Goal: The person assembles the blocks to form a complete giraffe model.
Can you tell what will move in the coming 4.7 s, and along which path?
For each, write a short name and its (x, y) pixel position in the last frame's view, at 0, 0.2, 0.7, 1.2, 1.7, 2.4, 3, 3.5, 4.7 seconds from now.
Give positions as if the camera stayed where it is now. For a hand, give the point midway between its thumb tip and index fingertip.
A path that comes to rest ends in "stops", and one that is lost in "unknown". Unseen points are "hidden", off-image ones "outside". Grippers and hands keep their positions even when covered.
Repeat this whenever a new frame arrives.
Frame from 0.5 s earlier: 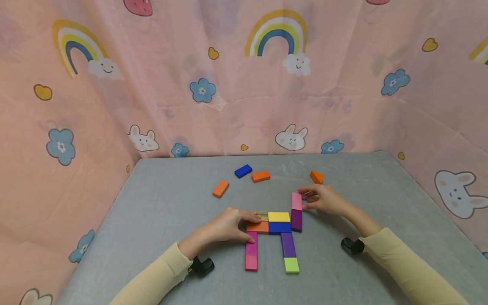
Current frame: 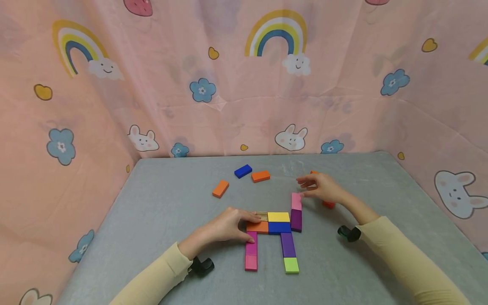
orange rectangular block: (261, 176) (261, 176) (261, 176) (260, 177) (261, 179) (260, 181) (260, 181) (260, 180) (294, 182)
right hand: (304, 186) (297, 176) (279, 169) (272, 172) (276, 179) (272, 175) (266, 179) (267, 179) (301, 180)

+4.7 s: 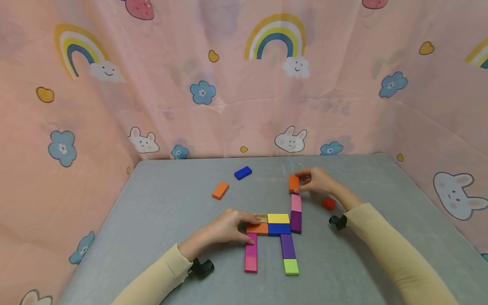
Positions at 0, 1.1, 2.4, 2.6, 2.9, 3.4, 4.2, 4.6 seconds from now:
right hand: (301, 182) (304, 186) (295, 169) (283, 167) (271, 166) (261, 167) (257, 174) (255, 176)

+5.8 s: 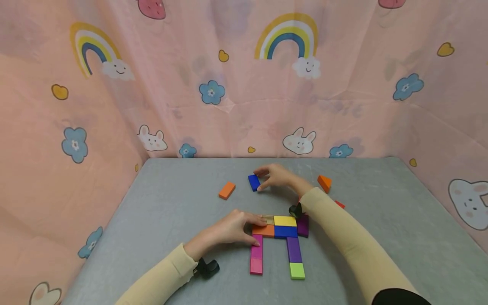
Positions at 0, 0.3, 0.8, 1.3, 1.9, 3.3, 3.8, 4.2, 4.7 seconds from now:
blue rectangular block: (254, 182) (254, 182) (260, 180) (287, 173) (303, 174) stops
right hand: (263, 180) (262, 181) (267, 179) (293, 172) (309, 172) (311, 173) (318, 173) (336, 189) (344, 204)

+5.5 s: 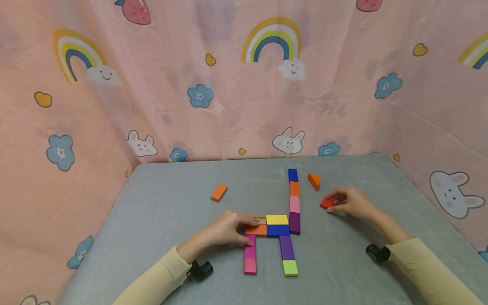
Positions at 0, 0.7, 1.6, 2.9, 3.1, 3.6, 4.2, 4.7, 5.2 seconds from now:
small red block: (327, 203) (307, 175) (294, 163) stops
right hand: (333, 203) (312, 174) (301, 162) (301, 166) (301, 166) (311, 159) (324, 180) stops

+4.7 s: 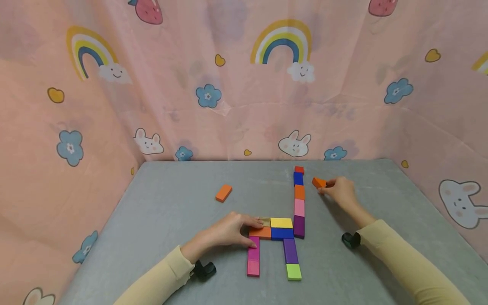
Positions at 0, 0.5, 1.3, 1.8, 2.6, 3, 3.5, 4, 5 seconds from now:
orange triangular block: (319, 184) (318, 184) (322, 176) (319, 171) (312, 172) stops
right hand: (328, 187) (329, 186) (334, 176) (330, 170) (324, 171) (324, 172) (324, 173) (308, 205) (304, 216)

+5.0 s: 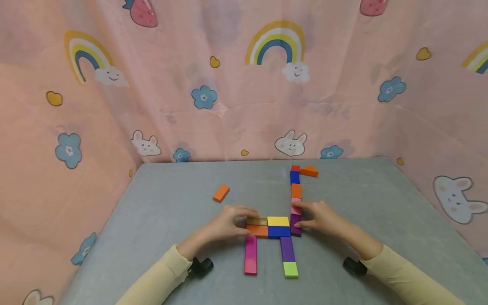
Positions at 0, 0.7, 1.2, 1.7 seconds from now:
orange rectangular block: (221, 193) (221, 193) (221, 193) (228, 210)
left hand: (261, 221) (229, 194) (228, 195) (233, 210)

